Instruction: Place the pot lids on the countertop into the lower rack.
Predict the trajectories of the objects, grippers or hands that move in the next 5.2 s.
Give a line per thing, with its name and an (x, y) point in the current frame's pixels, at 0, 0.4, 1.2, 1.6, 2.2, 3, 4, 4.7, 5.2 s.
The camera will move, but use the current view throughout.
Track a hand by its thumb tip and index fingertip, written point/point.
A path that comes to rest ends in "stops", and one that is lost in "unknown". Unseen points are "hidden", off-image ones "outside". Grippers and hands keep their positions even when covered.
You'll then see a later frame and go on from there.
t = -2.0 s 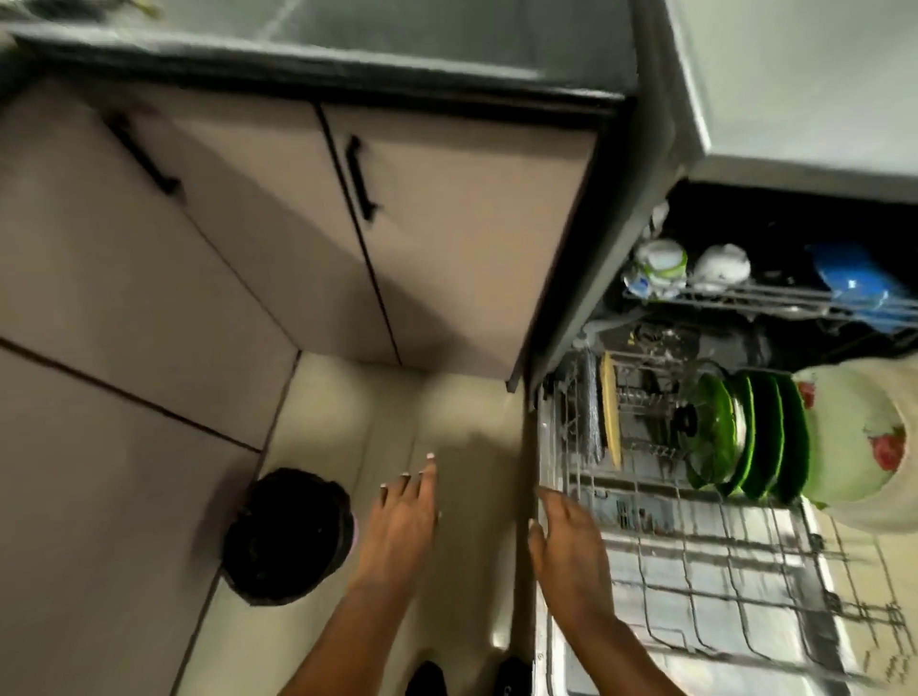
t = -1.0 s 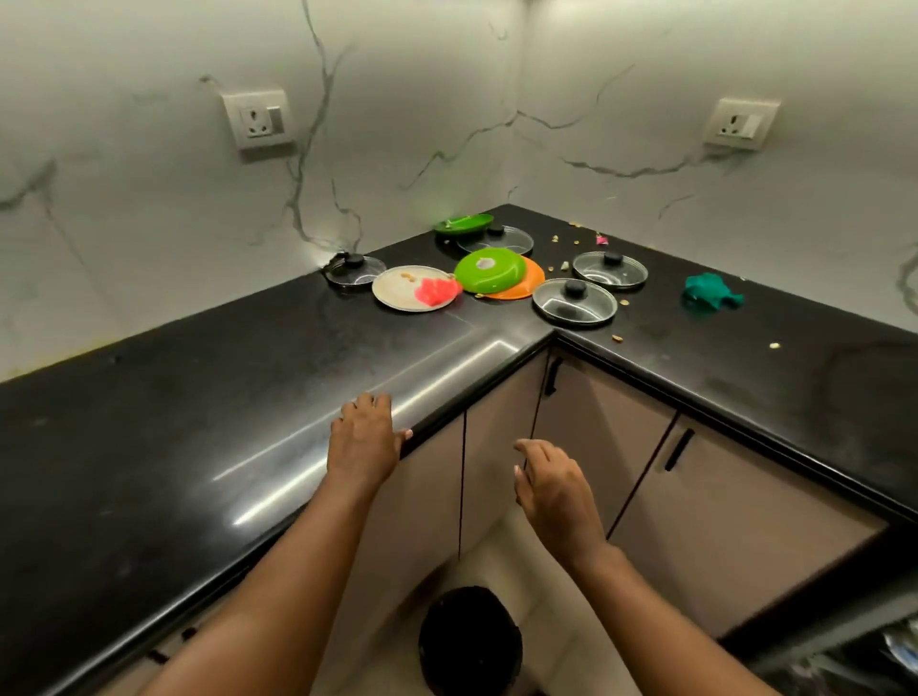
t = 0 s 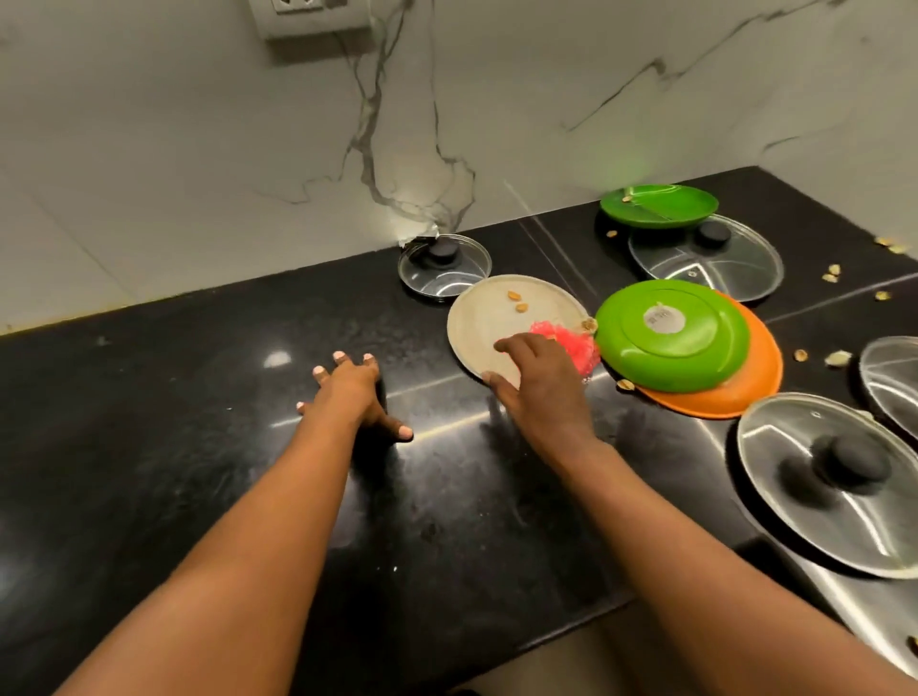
cream plate: (516, 329) (516, 330) (485, 327) (489, 284) (516, 369) outside outside outside outside
left hand: (413, 437)/(367, 351) (412, 438)/(368, 353) (413, 437)/(366, 352) (412, 437)/(368, 352) (413, 439)/(361, 366) outside outside outside outside
right hand: (492, 378)/(503, 351) (503, 398)/(489, 383) (463, 339)/(457, 336) (502, 299)/(511, 282) (531, 416)/(543, 384) outside outside outside outside

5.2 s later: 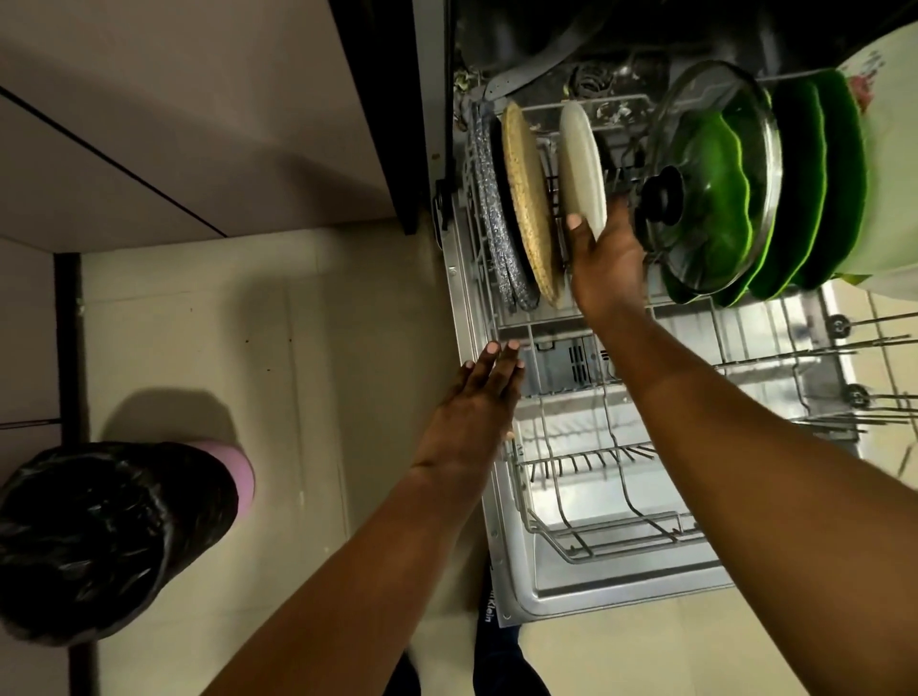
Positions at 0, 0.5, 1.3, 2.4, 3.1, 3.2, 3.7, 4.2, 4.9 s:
cream plate: (582, 175) (567, 209) stops
left hand: (504, 412)/(522, 341) (472, 452)/(496, 387) unknown
right hand: (581, 217)/(604, 203) (597, 327)/(611, 312) unknown

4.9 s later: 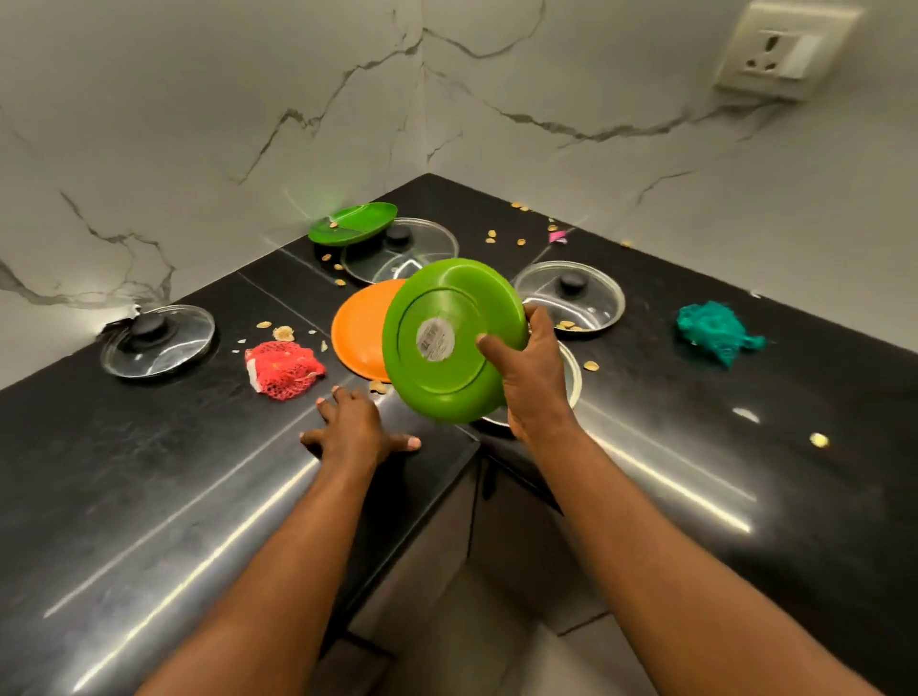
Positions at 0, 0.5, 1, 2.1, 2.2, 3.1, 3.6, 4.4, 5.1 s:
small green plate with sticker: (453, 340) outside outside outside outside outside outside hidden hidden
left hand: (422, 449)/(362, 403) outside outside outside outside outside outside outside (417, 555)/(387, 493)
right hand: (477, 340)/(505, 316) outside outside outside outside outside outside outside (544, 557)/(543, 532)

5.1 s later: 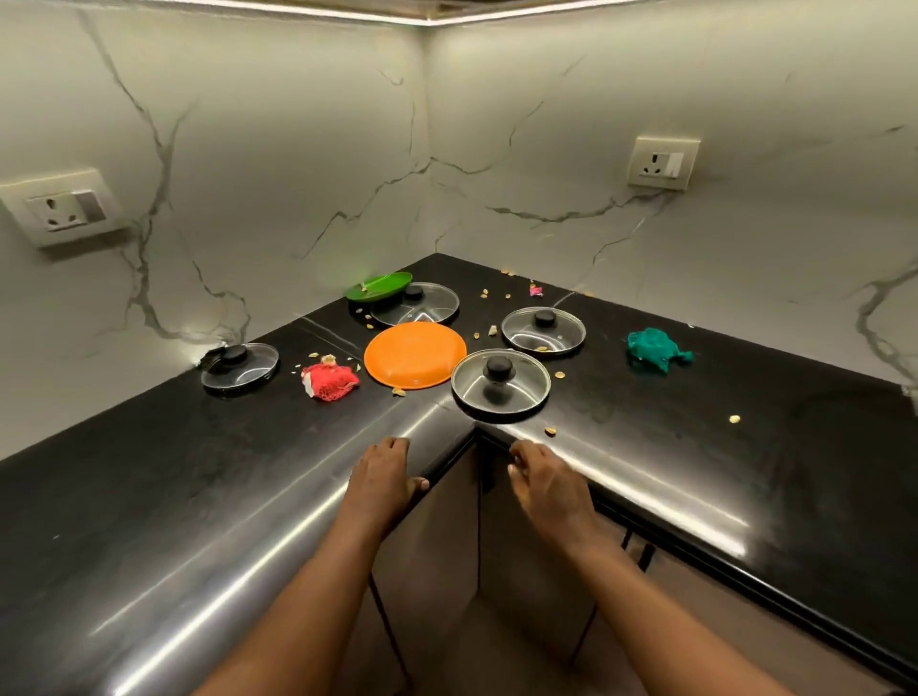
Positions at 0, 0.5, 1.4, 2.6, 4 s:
large glass pot lid with black knob: (415, 303) (415, 303) (415, 303) (463, 277) (534, 438)
left hand: (427, 479)/(407, 442) (437, 450)/(411, 398) (383, 410)/(351, 369) (377, 415)/(349, 355) (406, 524)/(427, 510)
right hand: (511, 466)/(512, 454) (493, 369)/(498, 357) (420, 312)/(423, 305) (448, 271)/(452, 264) (556, 417)/(554, 410)

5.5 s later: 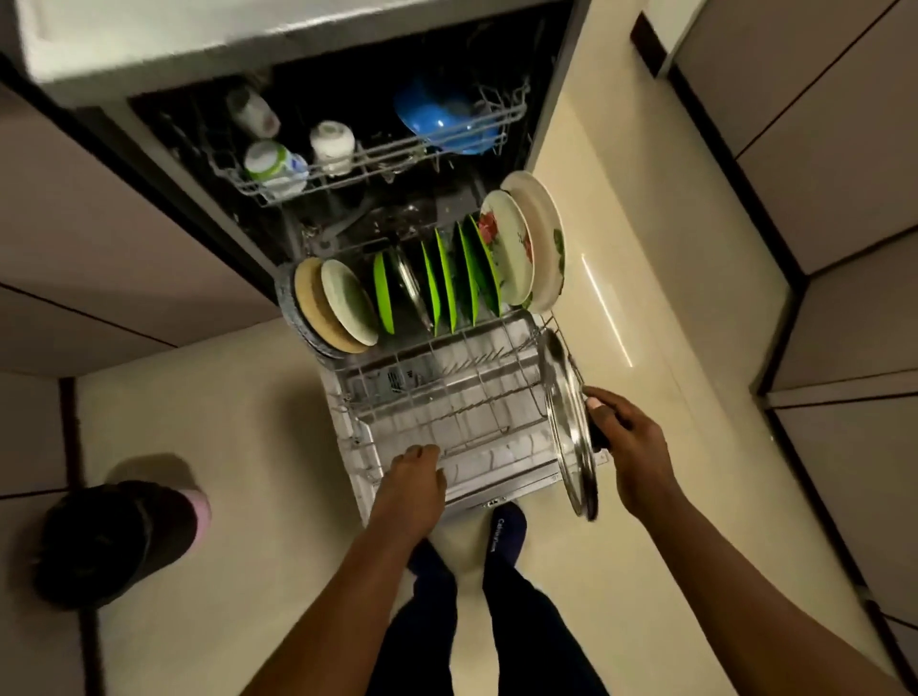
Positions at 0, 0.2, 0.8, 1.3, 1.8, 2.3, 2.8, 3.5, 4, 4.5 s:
large glass pot lid with black knob: (571, 423) (575, 378) (560, 349) (556, 342) (561, 358) (541, 353) stops
left hand: (438, 472)/(435, 454) (473, 424)/(461, 413) (484, 407)/(464, 399) (484, 408)/(466, 402) (484, 409)/(467, 401) (485, 409)/(468, 400) (478, 405)/(467, 401) (330, 465)/(310, 420) outside outside
right hand: (593, 407)/(583, 394) (591, 368)/(579, 358) (564, 345)/(557, 347) (556, 334)/(551, 343) (564, 351)/(555, 357) (545, 350)/(541, 349) (581, 416)/(576, 410) (494, 433)/(480, 409) (262, 443)/(245, 411) outside

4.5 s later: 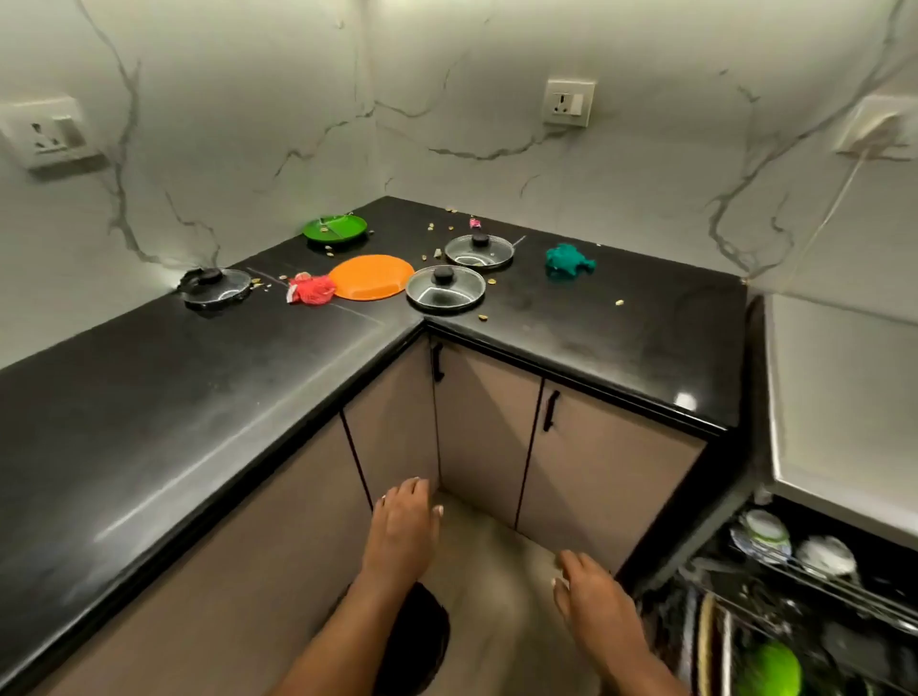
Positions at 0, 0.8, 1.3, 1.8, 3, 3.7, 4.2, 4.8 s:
medium glass pot lid with black knob: (445, 286) (445, 286) (443, 283) (433, 274) outside outside outside outside
left hand: (441, 501)/(429, 474) (411, 338)/(384, 312) (404, 343)/(388, 304) (404, 341)/(389, 304) (569, 686)/(574, 664) outside outside outside
right hand: (550, 576)/(552, 556) (457, 321)/(462, 320) (433, 275)/(440, 262) (429, 261)/(437, 252) outside outside outside outside

